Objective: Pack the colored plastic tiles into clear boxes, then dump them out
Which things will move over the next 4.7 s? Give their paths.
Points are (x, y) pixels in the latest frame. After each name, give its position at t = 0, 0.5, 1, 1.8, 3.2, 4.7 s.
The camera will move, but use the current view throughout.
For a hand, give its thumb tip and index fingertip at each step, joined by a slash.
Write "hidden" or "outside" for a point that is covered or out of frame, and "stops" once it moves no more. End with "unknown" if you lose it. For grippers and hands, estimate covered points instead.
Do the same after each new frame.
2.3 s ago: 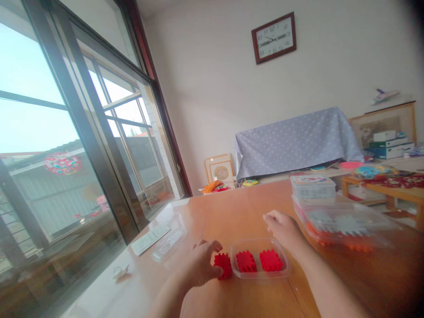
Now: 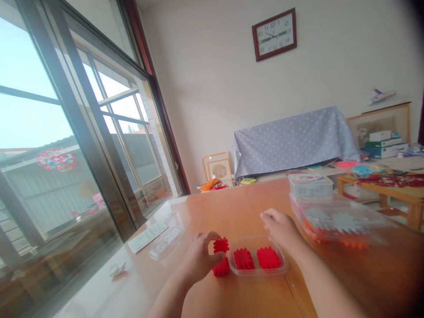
red plastic tile: (221, 245) (241, 252) (249, 256) (250, 256) (243, 255) (249, 245)
left hand: (219, 256)/(221, 243) (242, 264)/(242, 252) (243, 262)/(249, 267) (248, 255)/(255, 259) (240, 263)/(242, 254) (246, 257)/(250, 245)

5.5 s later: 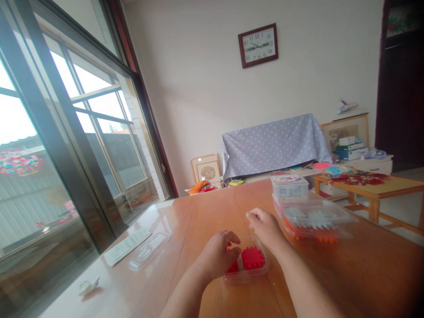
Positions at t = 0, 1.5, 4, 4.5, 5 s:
clear plastic lid: (148, 251) (148, 251) (159, 254) (166, 252) (172, 252)
left hand: (236, 251)/(240, 245) (222, 268)/(226, 259) (156, 265)/(157, 262) (170, 266)/(166, 257) (172, 263)/(171, 239)

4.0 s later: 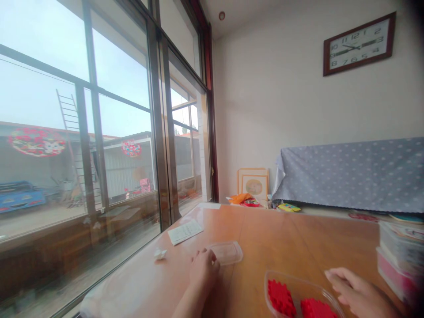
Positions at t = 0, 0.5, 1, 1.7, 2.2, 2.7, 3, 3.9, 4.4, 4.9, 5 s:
clear plastic tub: (301, 300) (301, 300) (301, 300) (301, 300) (301, 300) (301, 300) (301, 300) (295, 300) (300, 308) stops
clear plastic lid: (224, 254) (230, 255) (235, 258) (233, 254) (307, 260) (313, 292) (314, 296) (305, 291) (308, 296) stops
left hand: (214, 261)/(214, 259) (226, 270)/(221, 258) (229, 268)/(226, 242) (223, 248)/(223, 238) (276, 265)/(282, 266) (267, 258)/(266, 264) (272, 263)/(269, 278) (274, 266)/(272, 274) (268, 263)/(266, 276) (270, 270)/(270, 276) (270, 270)/(270, 276)

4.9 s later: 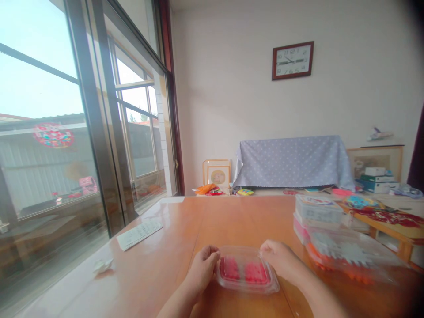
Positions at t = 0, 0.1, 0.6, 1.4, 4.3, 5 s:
clear plastic tub: (246, 275) (245, 275) (246, 274) (245, 273) (345, 232) (341, 231)
clear plastic lid: (246, 267) (246, 267) (246, 267) (245, 266) (343, 223) (340, 222)
left hand: (221, 252)/(221, 257) (221, 252)/(221, 257) (223, 251)/(219, 261) (225, 250)/(221, 260) (320, 221)/(316, 225) (322, 228)/(319, 227)
right hand: (263, 254)/(262, 256) (263, 255)/(263, 259) (262, 253)/(265, 263) (260, 252)/(264, 260) (400, 230)/(396, 237) (391, 232)/(389, 237)

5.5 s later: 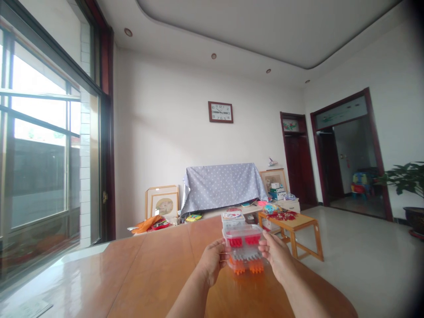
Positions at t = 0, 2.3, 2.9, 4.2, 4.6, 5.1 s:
small clear box with hinged labeled lid: (233, 219) (196, 239) (156, 307) (152, 309) stops
left hand: (227, 243)/(227, 242) (187, 242)/(183, 226) outside/(141, 285) outside/(149, 302) stops
right hand: (262, 232)/(263, 236) (207, 283)/(207, 291) (197, 290)/(200, 301) (166, 307)/(169, 317) (156, 317)/outside (156, 312)/(163, 317)

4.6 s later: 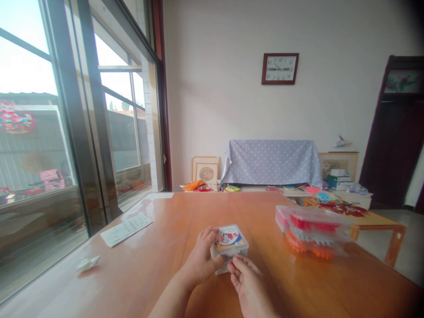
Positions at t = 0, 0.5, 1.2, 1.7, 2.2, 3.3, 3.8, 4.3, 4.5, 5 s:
small clear box with hinged labeled lid: (229, 248) (229, 248) (230, 248) (222, 248) (218, 246) (215, 232) (213, 225) (204, 221) (198, 219) (206, 224)
bunch of gray plastic tiles: hidden hidden hidden (220, 242) (220, 242) (234, 231) (237, 235) (226, 237) stops
left hand: (218, 260)/(223, 243) (217, 259)/(224, 243) (221, 251)/(222, 236) (208, 224)/(208, 229) (200, 221)/(202, 232) (210, 223)/(200, 222) (210, 224)/(198, 213) unknown
right hand: (234, 256)/(236, 258) (233, 252)/(235, 256) (249, 248)/(245, 253) (237, 240)/(242, 244) (216, 258)/(226, 226) (232, 225)/(224, 233) (234, 227)/(226, 242) (235, 231)/(237, 231) (236, 231)/(237, 230) (224, 237)/(223, 227)

